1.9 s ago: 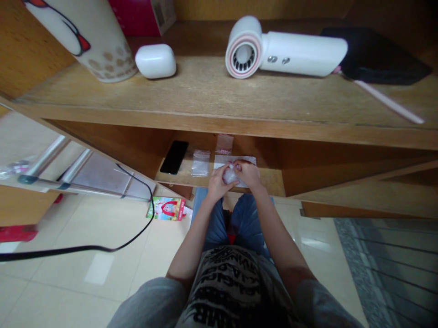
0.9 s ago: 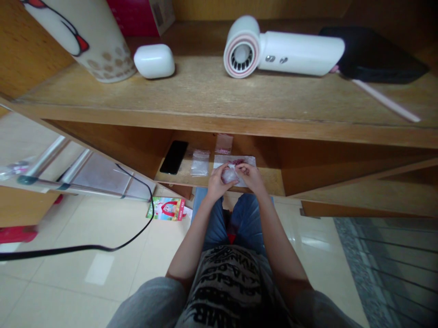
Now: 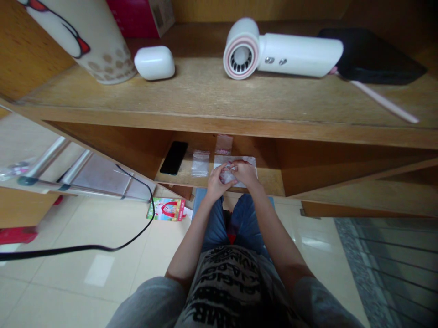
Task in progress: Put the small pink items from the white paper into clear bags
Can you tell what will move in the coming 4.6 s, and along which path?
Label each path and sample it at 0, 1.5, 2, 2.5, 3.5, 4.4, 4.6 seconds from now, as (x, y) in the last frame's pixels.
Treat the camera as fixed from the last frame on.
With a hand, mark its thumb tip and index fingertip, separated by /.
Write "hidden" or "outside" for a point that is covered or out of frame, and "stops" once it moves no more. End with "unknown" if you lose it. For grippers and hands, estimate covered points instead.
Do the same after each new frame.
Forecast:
small clear zip bag: (227, 176) (227, 177) (229, 176) (236, 183) (234, 185) (233, 192) (233, 192)
left hand: (236, 182)/(227, 164) (234, 181)/(226, 165) (225, 171)/(223, 164) (230, 172)/(229, 176) (229, 173)/(230, 177) (233, 176)/(232, 184) (233, 177)/(232, 185)
right hand: (232, 169)/(230, 168) (235, 177)/(234, 179) (243, 179)/(240, 180) (242, 174)/(240, 178) (244, 173)/(238, 175) (236, 177)/(233, 178) (235, 178)/(234, 177)

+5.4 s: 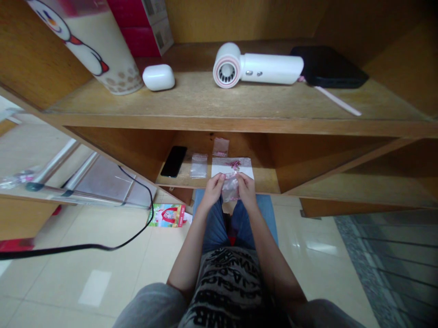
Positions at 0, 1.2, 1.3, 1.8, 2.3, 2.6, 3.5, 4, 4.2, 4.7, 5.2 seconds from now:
small clear zip bag: (230, 188) (220, 146) stops
small clear zip bag: (199, 166) (199, 166) (199, 166) (199, 166) (199, 166) (199, 166) (204, 164) (215, 170) (225, 174) stops
left hand: (226, 175)/(224, 186) (204, 178)/(203, 174) stops
right hand: (236, 174)/(232, 180) (225, 144)/(223, 146) (225, 144)/(223, 146) (226, 146)/(224, 147) (226, 145)/(225, 146) (226, 146)/(226, 146) (231, 166)/(229, 165) (230, 172)/(231, 173) (231, 173)/(231, 175) (232, 173)/(232, 174) (238, 169)/(237, 170)

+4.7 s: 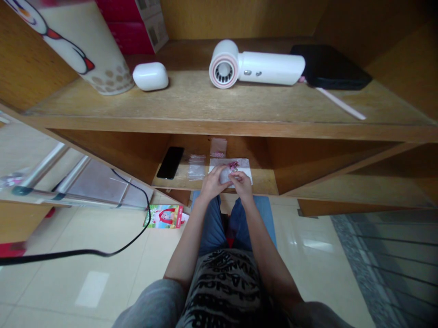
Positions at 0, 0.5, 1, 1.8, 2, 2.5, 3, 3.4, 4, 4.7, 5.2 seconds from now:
right hand: (230, 175)/(230, 176) (236, 171)/(235, 171) (235, 167)/(233, 164) (235, 167)/(233, 165) (234, 169)/(234, 169) (233, 172)/(233, 171) (233, 168)/(232, 167) (233, 170)/(232, 170) (236, 170)/(236, 169) (234, 169)/(233, 169) (239, 167)/(238, 165)

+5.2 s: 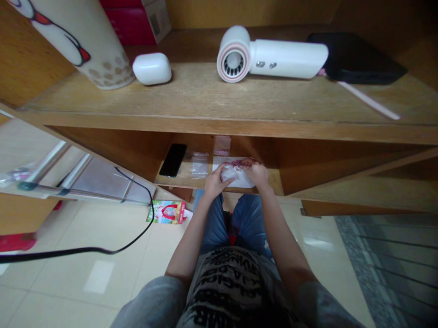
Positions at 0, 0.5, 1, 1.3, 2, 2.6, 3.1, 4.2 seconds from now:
right hand: (243, 166)/(242, 164) (243, 161)/(242, 160) (242, 165)/(240, 164) (237, 170)/(236, 171) (239, 173)/(240, 172) (239, 173)/(240, 173) (239, 171)/(238, 170) (239, 170)/(241, 168)

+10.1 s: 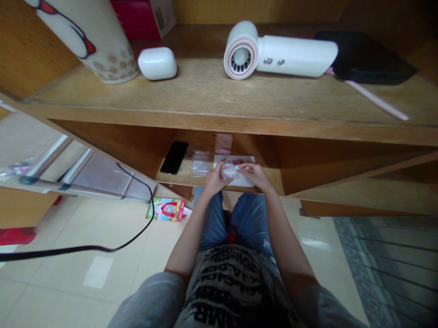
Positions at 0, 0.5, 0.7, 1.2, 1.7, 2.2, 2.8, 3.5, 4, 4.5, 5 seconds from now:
small clear zip bag: (229, 171) (228, 171) (228, 171) (228, 171) (228, 171) (227, 170) (238, 171) (238, 177) (237, 182) (239, 183) (238, 186)
left hand: (232, 179)/(226, 160) (232, 179)/(226, 161) (232, 180)/(225, 161) (232, 179)/(226, 160) (233, 179)/(225, 160) (220, 168)/(214, 160) (232, 167)/(231, 168) (231, 168)/(232, 172) (233, 168)/(233, 177) (238, 170)/(238, 175) (241, 173)/(239, 177)
right hand: (239, 169)/(239, 170) (241, 173)/(242, 172) (241, 172)/(242, 172) (239, 172)/(240, 173) (238, 173)/(237, 174) (238, 170)/(238, 172) (245, 166)/(244, 160) (249, 167)/(242, 171) (246, 170)/(240, 173) (246, 172)/(242, 174) (242, 173)/(241, 174)

